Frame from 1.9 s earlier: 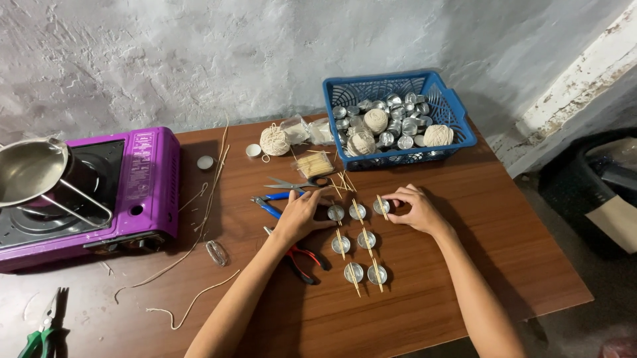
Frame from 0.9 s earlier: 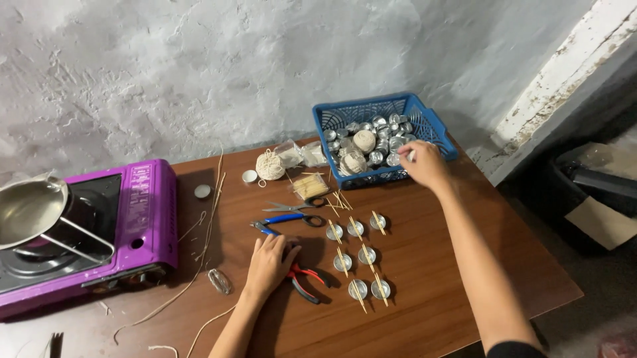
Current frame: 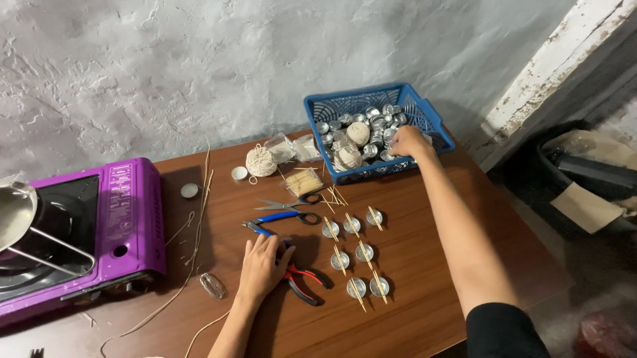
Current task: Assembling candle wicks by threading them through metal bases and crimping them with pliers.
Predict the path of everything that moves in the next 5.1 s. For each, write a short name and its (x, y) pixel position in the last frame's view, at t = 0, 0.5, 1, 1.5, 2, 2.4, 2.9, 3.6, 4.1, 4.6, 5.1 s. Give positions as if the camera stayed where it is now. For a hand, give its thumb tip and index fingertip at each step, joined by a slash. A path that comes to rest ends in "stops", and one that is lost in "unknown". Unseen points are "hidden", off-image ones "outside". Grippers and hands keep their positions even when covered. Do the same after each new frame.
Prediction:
empty aluminium tealight cup: (392, 145) (393, 139) (342, 234) (287, 318) (279, 323) stops
black-handled scissors: (291, 206) (291, 206) (291, 206) (291, 206) (291, 206) (291, 206) (286, 203) (277, 264) (261, 299) (259, 302) (258, 307)
length of cotton wick string: (199, 332) (199, 332) (199, 332) (199, 332) (162, 353) (180, 339) (183, 331) (177, 343) (177, 347) (178, 348) (174, 352)
left hand: (292, 247)/(288, 241) (305, 304)/(302, 274) (288, 275)/(279, 257) (230, 310)/(218, 300) (225, 295)/(219, 294) (239, 265)/(239, 263) (234, 264)/(226, 259) (235, 266)/(213, 271) (251, 276)/(225, 274) (252, 279)/(227, 274) (253, 282)/(230, 274)
right hand: (391, 153)/(397, 156) (390, 150)/(389, 134) (339, 253)/(337, 220) (290, 337)/(286, 304) (307, 251)/(302, 242) (305, 215)/(299, 205) (300, 221)/(294, 207) (281, 290)/(279, 276) (252, 321)/(259, 315) (255, 327)/(266, 327) (253, 329)/(266, 331)

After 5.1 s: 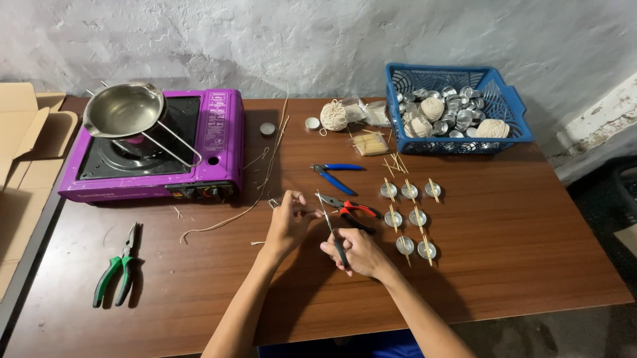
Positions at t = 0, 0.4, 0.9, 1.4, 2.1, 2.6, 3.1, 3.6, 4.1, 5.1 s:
black-handled scissors: (331, 230) (332, 231) (334, 237) (341, 232) (361, 167) (362, 156) (348, 156) stops
left hand: (321, 215)/(304, 203) (321, 215)/(303, 203) (311, 233)/(301, 204) (319, 220)/(320, 206) (301, 196)/(302, 193) (296, 195)/(296, 185) (306, 215)/(299, 211) (304, 217)/(300, 213) (305, 219)/(299, 212) (311, 213)/(307, 211)
right hand: (322, 248)/(332, 254) (328, 253)/(334, 256) (337, 254)/(345, 257) (357, 252)/(355, 248) (373, 188)/(365, 174) (359, 167)/(367, 156) (350, 183)/(348, 183) (321, 209)/(322, 204) (322, 210)/(324, 206) (356, 144)/(357, 147)

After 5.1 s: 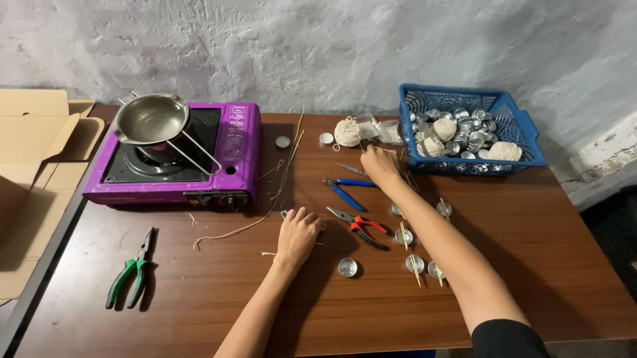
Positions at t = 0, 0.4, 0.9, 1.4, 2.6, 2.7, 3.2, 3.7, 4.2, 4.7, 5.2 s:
short waxed wick piece: hidden hidden hidden hidden (330, 209) (328, 207) (328, 206) (327, 205) (329, 206) (339, 212) (342, 213)
left hand: (323, 226)/(319, 224) (323, 225)/(319, 224) (322, 223)/(319, 223) (324, 225)/(318, 223) (335, 217)/(332, 214) (333, 217)/(330, 213) (332, 215)/(329, 213) (332, 216)/(329, 214) (333, 216)/(332, 212) (345, 222)/(344, 217) (345, 222)/(344, 219)
right hand: (369, 161)/(370, 163) (366, 156)/(369, 162) (370, 155)/(370, 158) (361, 157)/(364, 158) (368, 163)/(367, 160) (368, 158)/(369, 158) (371, 154)/(372, 160) (373, 154)/(374, 156) (369, 153)/(370, 158) (348, 210)/(349, 209) (341, 219)/(339, 215)

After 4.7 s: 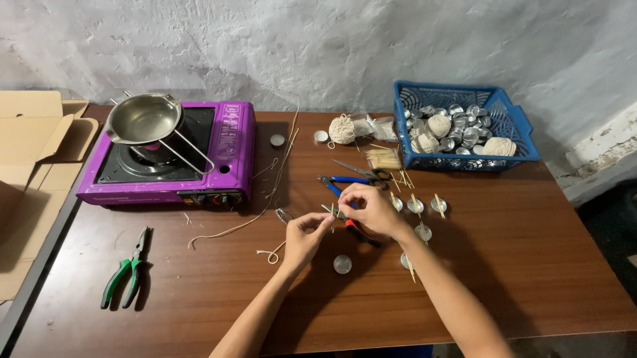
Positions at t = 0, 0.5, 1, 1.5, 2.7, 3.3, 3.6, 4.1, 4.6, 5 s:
short waxed wick piece: (331, 210) (335, 212) (337, 212) (351, 214) (340, 218) stops
small metal wick base: (339, 204) (337, 213) (337, 213) (350, 207) (345, 219) stops
left hand: (337, 220)/(337, 215) (337, 220)/(336, 217) (341, 221)/(341, 217) (313, 220)/(314, 218) (337, 221)/(333, 214) (346, 223)/(346, 216) (339, 220)/(340, 215) (349, 220)/(350, 214) stops
right hand: (340, 208)/(341, 207) (333, 217)/(331, 213) (336, 212)/(333, 211) (348, 210)/(348, 205) (346, 219)/(344, 216) stops

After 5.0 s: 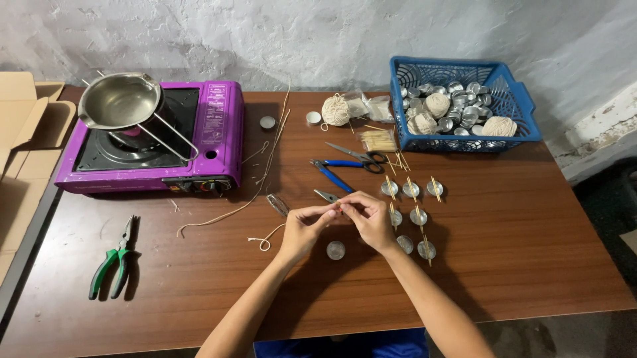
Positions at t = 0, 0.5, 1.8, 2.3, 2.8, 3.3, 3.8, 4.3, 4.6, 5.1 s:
left hand: (340, 212)/(339, 202) (334, 213)/(331, 205) (333, 211)/(322, 201) (333, 210)/(332, 206) (337, 214)/(337, 205) (330, 215)/(334, 206) (329, 217)/(333, 211) (334, 212)/(331, 204) (331, 209)/(331, 207) (330, 213)/(328, 210)

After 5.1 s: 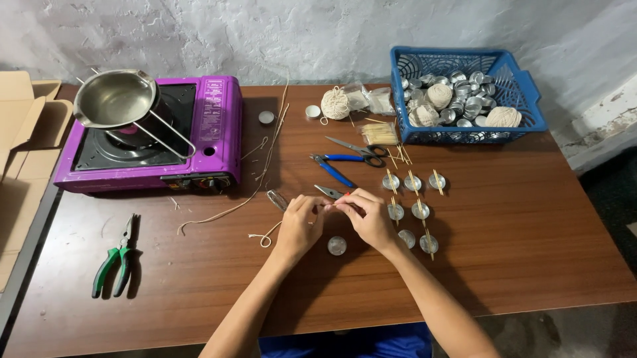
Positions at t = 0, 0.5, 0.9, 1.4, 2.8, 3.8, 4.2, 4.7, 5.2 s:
right hand: (337, 203)/(336, 203) (333, 203)/(330, 203) (336, 202)/(333, 202) (336, 199)/(334, 200) (332, 207)/(332, 208) (336, 195)/(334, 197) (333, 201)/(331, 201) (330, 204)/(330, 198) (325, 204)/(323, 203)

